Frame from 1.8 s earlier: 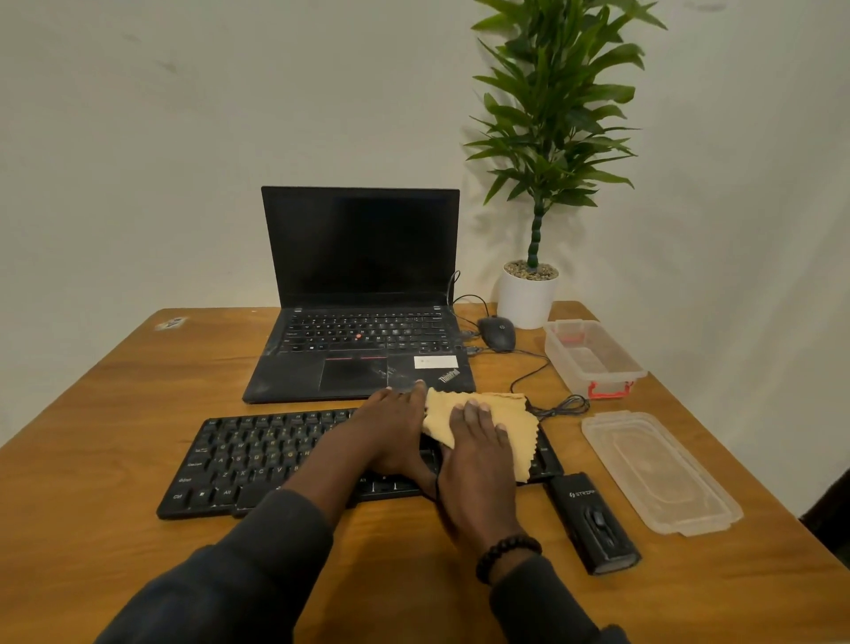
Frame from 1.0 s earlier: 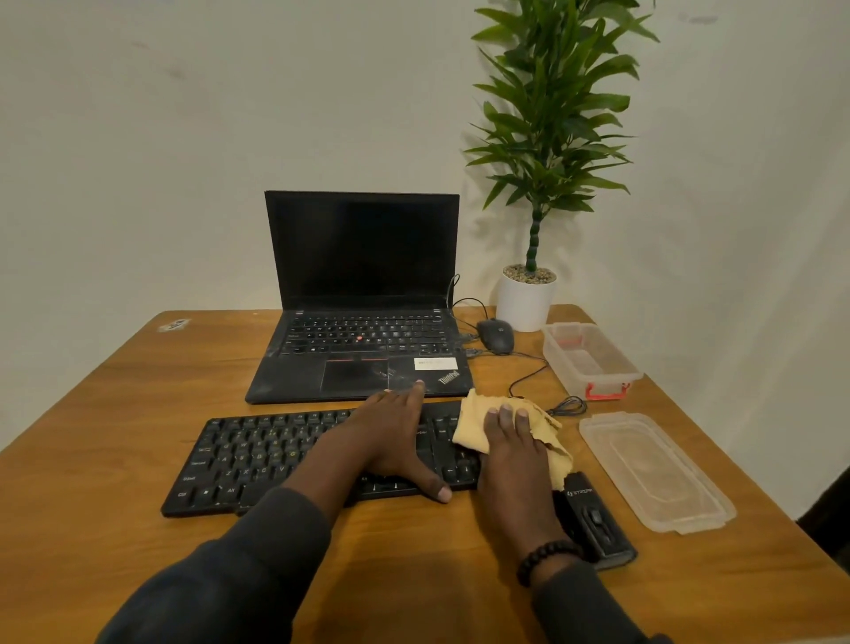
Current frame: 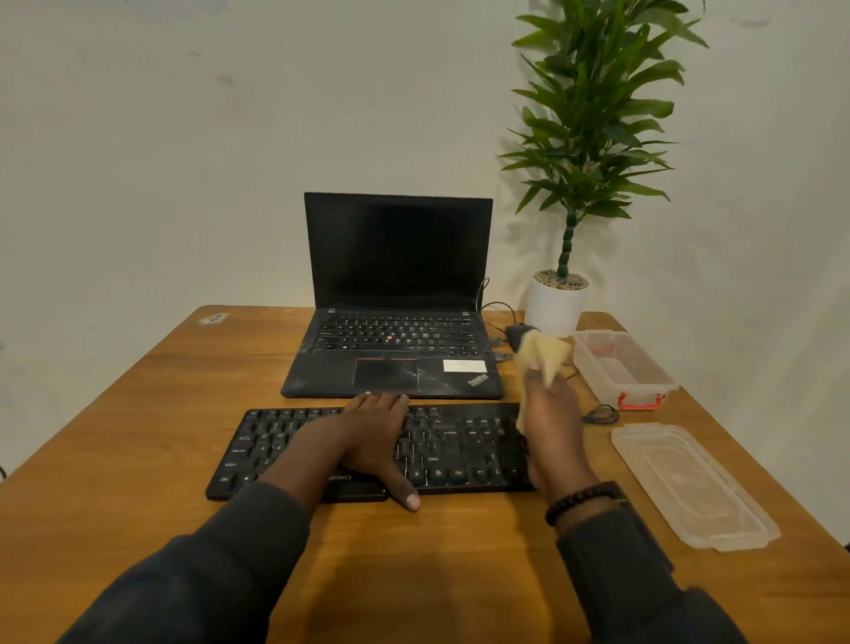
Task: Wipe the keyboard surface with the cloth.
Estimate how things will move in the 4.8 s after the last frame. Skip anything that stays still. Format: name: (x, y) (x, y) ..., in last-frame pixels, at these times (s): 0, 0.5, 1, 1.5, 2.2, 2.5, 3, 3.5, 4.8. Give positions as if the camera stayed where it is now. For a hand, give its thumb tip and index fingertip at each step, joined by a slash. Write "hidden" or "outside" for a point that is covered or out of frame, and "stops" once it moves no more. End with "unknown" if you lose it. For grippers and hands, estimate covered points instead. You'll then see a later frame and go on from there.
yellow cleaning cloth: (541, 359) (474, 426) (474, 478) (509, 399) (434, 453) (488, 401) (419, 464) (430, 453) (324, 439)
left hand: (419, 498)/(411, 389) (420, 498)/(410, 392) (419, 490)/(411, 393) (386, 503)/(382, 387) (380, 504)/(374, 384) (341, 506)/(343, 384) (347, 506)/(344, 384) (346, 505)/(341, 385) (255, 515)/(260, 394)
right hand: (533, 359)/(522, 360) (440, 447)/(443, 400) (399, 608)/(423, 512) (499, 415)/(501, 402) (444, 434)/(428, 436) (481, 408)/(468, 405) (366, 457)/(380, 434) (377, 453)/(403, 416) (335, 446)/(330, 437)

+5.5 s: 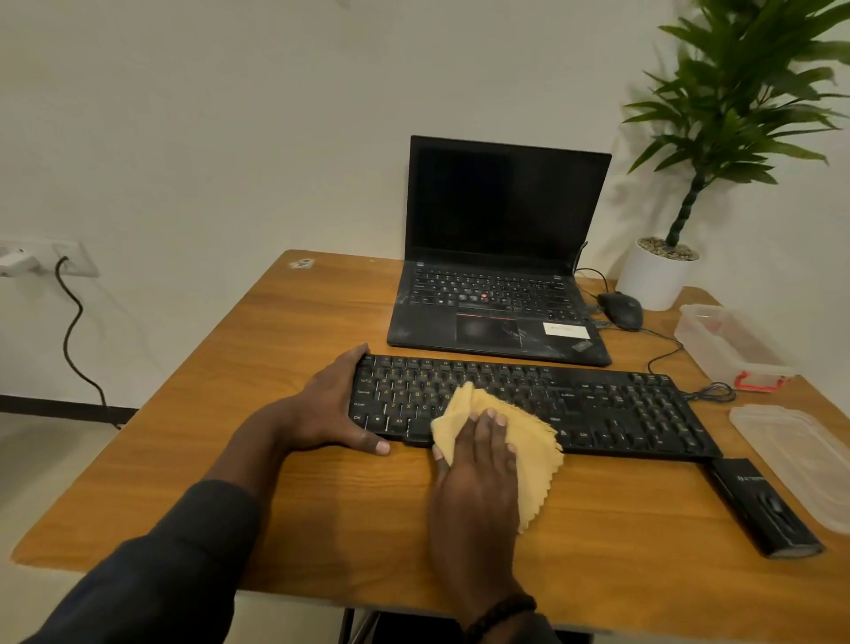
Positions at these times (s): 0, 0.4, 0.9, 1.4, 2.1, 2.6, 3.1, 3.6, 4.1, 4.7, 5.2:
yellow cleaning cloth: (511, 441) (432, 413) (530, 442) (417, 420) (474, 283) (398, 365) (365, 372) (388, 356) (406, 358) (416, 359) (511, 370)
black external keyboard: (529, 406) (529, 406) (529, 406) (529, 406) (529, 406) (526, 398) (532, 396) (549, 399) stops
left hand: (391, 449)/(373, 343) (390, 450)/(370, 343) (365, 450)/(362, 337) (360, 447)/(352, 334) (367, 446)/(352, 334) (370, 447)/(343, 332) (373, 440)/(351, 324) (384, 437)/(385, 341) (376, 434)/(364, 331) (401, 433)/(391, 321) (403, 433)/(388, 327)
right hand: (438, 457)/(468, 428) (449, 393)/(427, 408) (466, 430)/(499, 403) (339, 426)/(363, 418) (470, 281)/(448, 298) (341, 373)/(355, 345) (344, 380)/(340, 390) (360, 379)/(363, 344) (415, 383)/(401, 347) (437, 380)/(405, 347) (541, 380)/(500, 361)

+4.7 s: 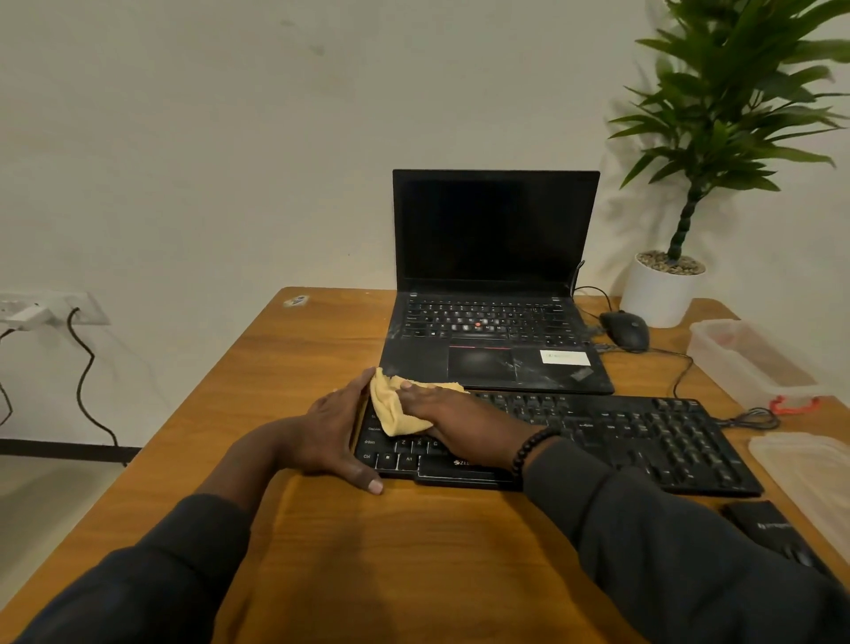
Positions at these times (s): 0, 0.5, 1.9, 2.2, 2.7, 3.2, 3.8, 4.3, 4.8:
yellow cleaning cloth: (401, 402) (504, 409) (642, 420) (677, 410) (662, 436) (805, 483) (681, 453) outside outside
left hand: (385, 484)/(376, 362) (385, 486)/(373, 368) (551, 493)/(525, 375) (551, 493)/(527, 374) (556, 495)/(526, 372) (586, 499)/(554, 373) (597, 499)/(563, 373) (595, 501)/(557, 375) (593, 501)/(553, 376)
right hand: (423, 424)/(389, 390) (535, 418)/(488, 399) (665, 420)/(616, 399) (708, 426)/(670, 394) (667, 436)/(639, 419) (785, 440)/(742, 432) (664, 457)/(653, 431) outside outside

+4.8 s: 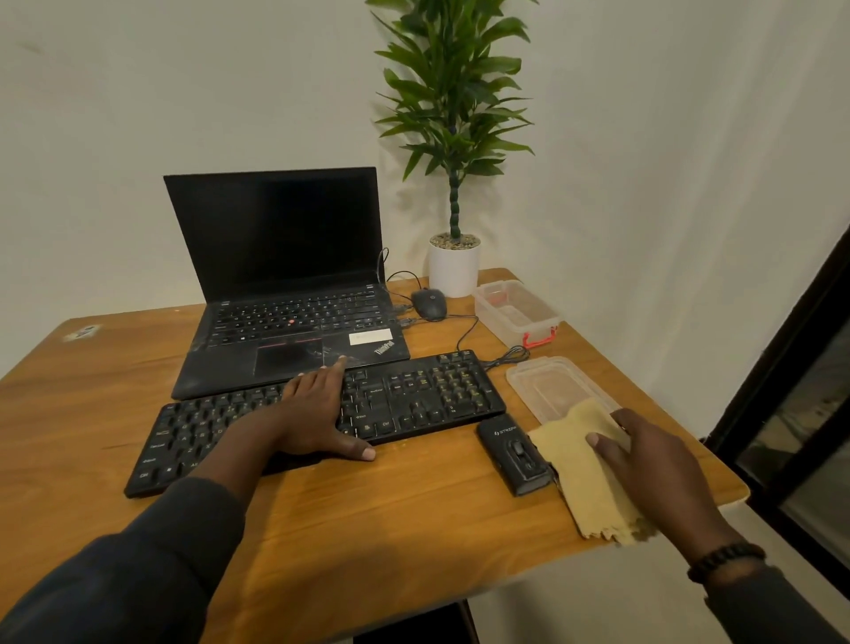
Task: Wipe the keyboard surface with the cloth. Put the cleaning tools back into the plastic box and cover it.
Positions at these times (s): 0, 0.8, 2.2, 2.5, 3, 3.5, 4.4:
yellow cleaning cloth: (591, 471) (570, 460) (570, 460) (570, 460) (570, 460) (570, 460) (616, 471)
black external keyboard: (323, 420) (323, 420) (311, 338) (309, 324) (306, 341) stops
left hand: (377, 453)/(347, 354) (384, 399)/(376, 368) (139, 316)/(115, 358) (163, 302)/(161, 349) (171, 323)/(161, 367) (254, 323)/(228, 323) (582, 410)/(571, 381)
right hand: (593, 434)/(609, 416) (446, 378)/(446, 379) (444, 280)/(472, 301) (428, 271)/(452, 293) (409, 294)/(428, 310) (455, 273)/(460, 284) (608, 435)/(619, 439)

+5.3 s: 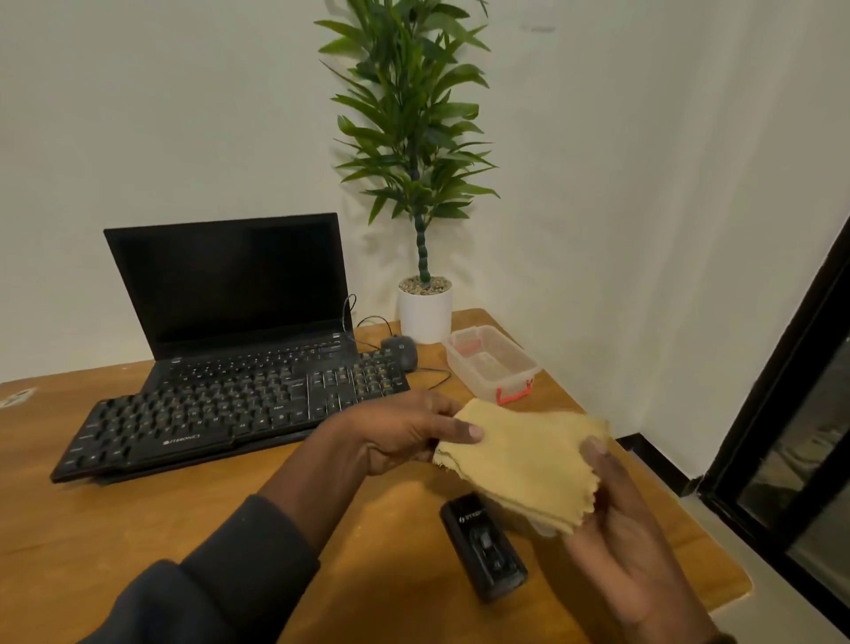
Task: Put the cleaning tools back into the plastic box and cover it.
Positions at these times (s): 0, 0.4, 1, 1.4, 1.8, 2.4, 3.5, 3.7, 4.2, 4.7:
yellow cleaning cloth: (525, 462) (496, 386) (491, 326) (480, 347) (486, 362) (470, 345) stops
small black cleaning kit box: (483, 546) (483, 546) hidden hidden hidden (480, 544) (472, 349) (472, 347) (488, 355) (488, 355)
clear plastic lid: (547, 524) (547, 524) (547, 524) (547, 524) (547, 524) (547, 524) (547, 524) (547, 524) (542, 479) (517, 402)
left hand: (479, 438)/(484, 431) (469, 353)/(476, 345) (481, 312)/(474, 303) (470, 332)/(481, 311) (479, 349)/(485, 341) (448, 449)/(453, 456) (473, 367)/(471, 371) (474, 361)/(470, 371) (495, 447)/(487, 440) (507, 376)/(504, 388)
right hand: (570, 432)/(540, 420) (539, 432)/(508, 397) (503, 356)/(498, 327) (481, 370)/(492, 372) (491, 353)/(491, 358) (458, 492)/(486, 472) (477, 358)/(478, 341) (476, 358)/(478, 343) (532, 475)/(561, 443) (493, 422)/(495, 395)

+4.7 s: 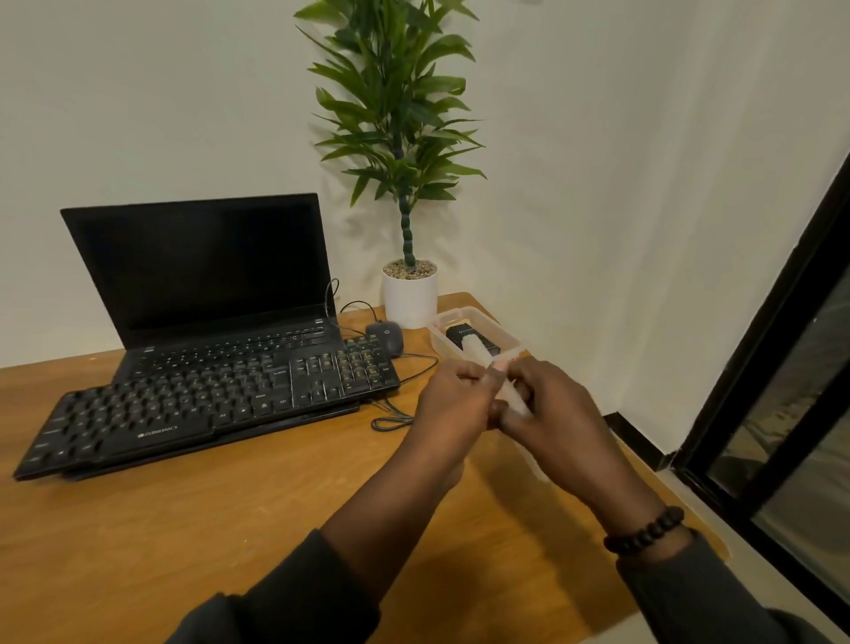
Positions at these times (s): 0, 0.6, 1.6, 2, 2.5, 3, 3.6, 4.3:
clear plastic lid: (505, 385) (478, 308) (482, 347) stops
left hand: (496, 358)/(492, 371) (451, 303)/(448, 317) (461, 333)/(443, 327) (493, 364)/(485, 363) (495, 383)/(487, 370) (454, 321)/(455, 323) (459, 317)/(439, 323) (453, 312)/(455, 310)
right hand: (483, 405)/(485, 378) (523, 297)/(519, 292) (520, 327)/(522, 348) (526, 373)/(522, 384) (514, 374)/(529, 350) (464, 373)/(511, 330) (464, 383)/(496, 345) (461, 386)/(498, 344)

